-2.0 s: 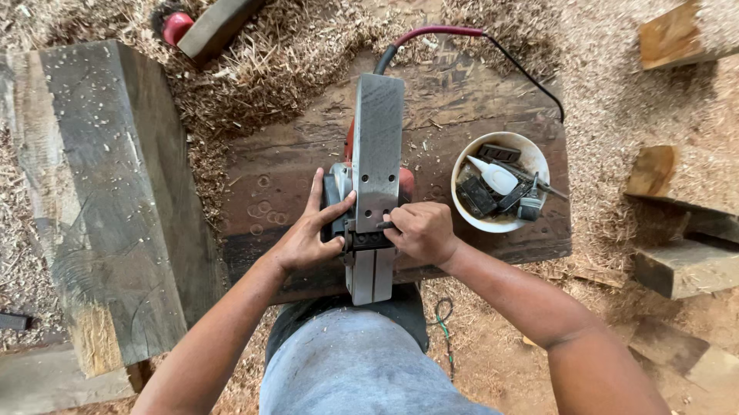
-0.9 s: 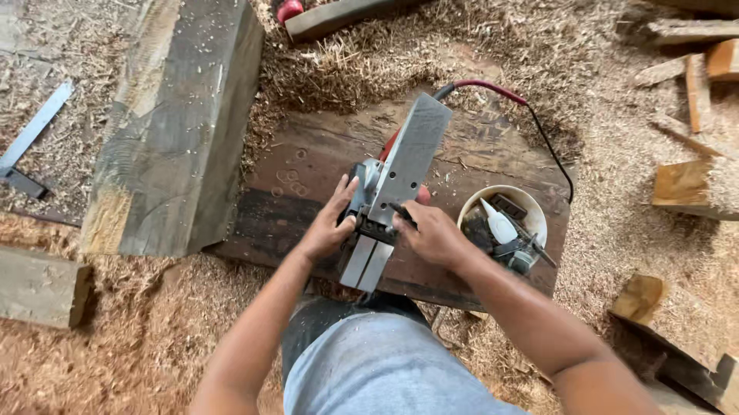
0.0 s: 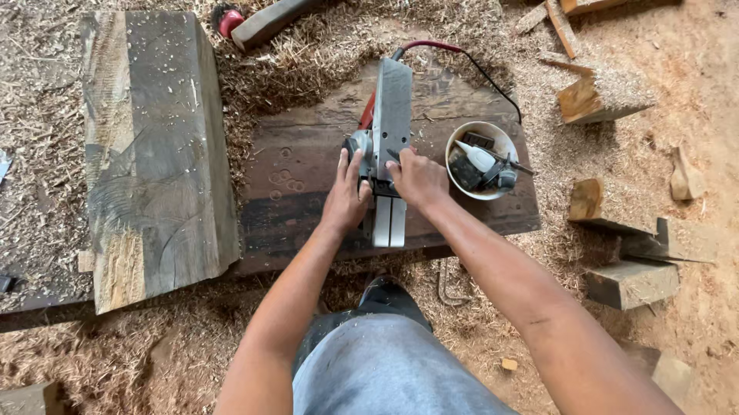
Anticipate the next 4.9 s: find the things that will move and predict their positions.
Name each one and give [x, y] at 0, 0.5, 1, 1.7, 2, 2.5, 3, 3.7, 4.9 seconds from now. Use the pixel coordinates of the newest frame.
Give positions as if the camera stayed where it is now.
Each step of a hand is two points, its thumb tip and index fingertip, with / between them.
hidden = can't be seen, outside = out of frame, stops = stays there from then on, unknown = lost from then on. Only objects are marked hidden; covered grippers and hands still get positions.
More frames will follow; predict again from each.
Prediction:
electric hand planer: [387, 150] [394, 134] [399, 140] [393, 142] [396, 139] [398, 136] [396, 134] [388, 123] [385, 144]
black T-handle socket wrench: [395, 157] [396, 160] [405, 174] [387, 153] [389, 152] [385, 152] [386, 155] [407, 172] [418, 168]
left hand: [363, 185]/[355, 151] [370, 178]/[380, 145] [368, 180]/[378, 146] [368, 177]/[372, 148] [369, 174]/[374, 144] [370, 176]/[375, 145] [366, 174]/[386, 144] [365, 171]/[356, 125] [356, 175]/[359, 148]
right hand: [389, 162]/[405, 165] [394, 164]/[401, 161] [413, 173]/[407, 167] [390, 164]/[398, 157] [392, 160]/[399, 156] [381, 156]/[397, 157] [385, 153]/[396, 155] [402, 168]/[400, 164] [409, 173]/[415, 172]

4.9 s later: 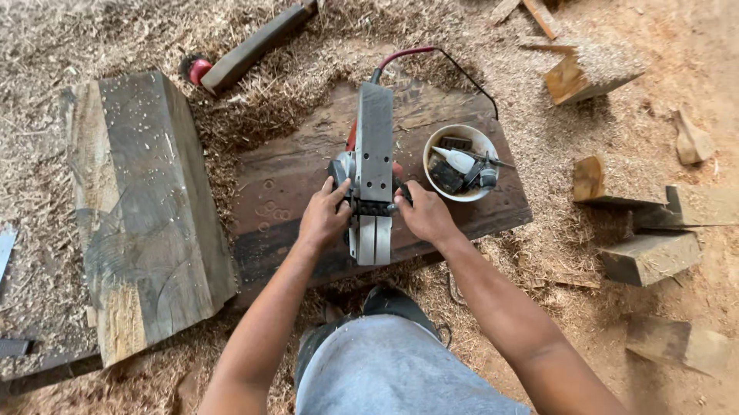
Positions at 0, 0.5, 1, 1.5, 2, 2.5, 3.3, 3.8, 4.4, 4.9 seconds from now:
electric hand planer: [371, 171] [373, 168] [378, 171] [377, 170] [376, 167] [370, 169] [372, 158] [375, 159] [370, 158] [373, 152]
black T-handle socket wrench: [404, 191] [390, 184] [389, 184] [392, 188] [401, 174] [376, 188] [378, 182] [375, 175] [371, 168] [366, 166]
left hand: [347, 204]/[347, 178] [354, 202]/[354, 179] [356, 204]/[361, 178] [352, 205]/[367, 171] [351, 211]/[349, 166] [346, 211]/[340, 171] [350, 206]/[365, 158] [351, 210]/[366, 164] [350, 199]/[336, 161] [351, 196]/[336, 160]
right hand: [397, 197]/[402, 194] [389, 195]/[393, 190] [381, 186]/[401, 190] [383, 187]/[398, 191] [394, 184]/[391, 170] [371, 200]/[378, 192] [375, 179]/[387, 179] [402, 192]/[396, 192] [368, 182]/[375, 178] [368, 180]/[377, 176]

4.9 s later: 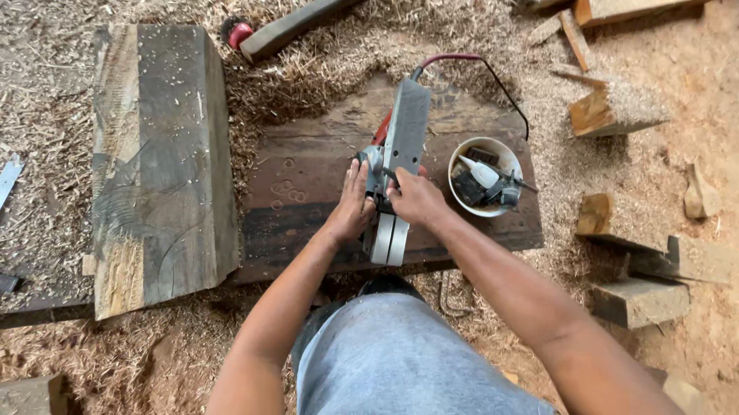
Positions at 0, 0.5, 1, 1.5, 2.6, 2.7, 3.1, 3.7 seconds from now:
electric hand planer: [398, 165] [401, 172] [392, 164] [382, 160] [378, 163] [381, 169] [384, 165] [391, 164]
black T-handle socket wrench: [390, 178] [395, 179] [387, 170] [412, 189] [392, 191] [409, 187] [410, 190] [437, 195]
left hand: [368, 203]/[361, 166] [372, 213]/[389, 174] [366, 205]/[382, 169] [358, 207]/[369, 181] [358, 197]/[346, 165] [359, 200]/[346, 166] [363, 198]/[351, 163] [372, 203]/[370, 200]
right hand: [391, 192]/[399, 189] [384, 190]/[401, 194] [378, 182]/[399, 182] [400, 201]/[397, 198] [396, 198]/[384, 195] [408, 197]/[410, 193] [402, 204]/[403, 204] [422, 224]/[414, 205]

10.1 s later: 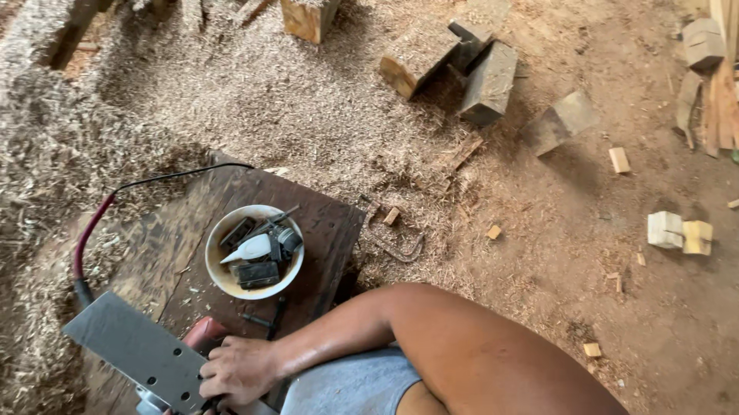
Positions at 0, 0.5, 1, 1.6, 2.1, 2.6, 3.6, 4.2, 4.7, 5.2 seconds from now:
electric hand planer: [159, 367] [184, 361] [183, 366] [189, 363] [185, 352] [183, 355] [182, 355] [189, 354] [184, 355] [182, 361]
left hand: [224, 356]/[212, 355] [223, 403]/[209, 408] [220, 407]/[209, 406] [228, 407]/[212, 398] [221, 391]/[205, 393] [222, 388]/[208, 387] [223, 392]/[207, 394] [229, 391]/[212, 389] [224, 391]/[210, 389] outside/[198, 410]
right hand: [228, 404]/[213, 400] [242, 396]/[225, 396] [236, 394]/[217, 400] [237, 392]/[227, 386] [232, 378]/[226, 370] [231, 376]/[222, 373] [226, 382]/[212, 378] [232, 379]/[221, 372] [233, 378]/[218, 377] [219, 402]/[206, 394]

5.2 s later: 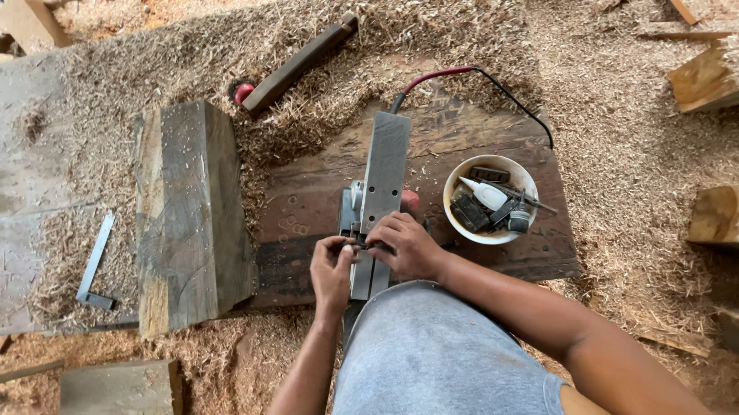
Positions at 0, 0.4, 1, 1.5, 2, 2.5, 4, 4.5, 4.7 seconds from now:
black T-handle socket wrench: [458, 250] [458, 250] [458, 250] [458, 250] hidden hidden [414, 250] [411, 238] [408, 241]
small dark blade bolt: [351, 242] [342, 267] [330, 244] [330, 246] [326, 246] [330, 244] hidden [279, 224] [279, 224]
left hand: [347, 246]/[348, 241] [338, 250]/[344, 259] [340, 241]/[329, 236] [341, 241]/[332, 235] [341, 242]/[331, 236] [343, 241]/[332, 233] [309, 224]/[296, 209] [326, 240]/[321, 219] [366, 265]/[360, 245]
right hand: [371, 257]/[371, 243] [383, 249]/[384, 241] [385, 253]/[387, 244] [384, 254]/[386, 245] [385, 252]/[387, 243] [387, 252]/[384, 244] [419, 263]/[420, 253] [399, 250]/[404, 245] [393, 247]/[400, 245]

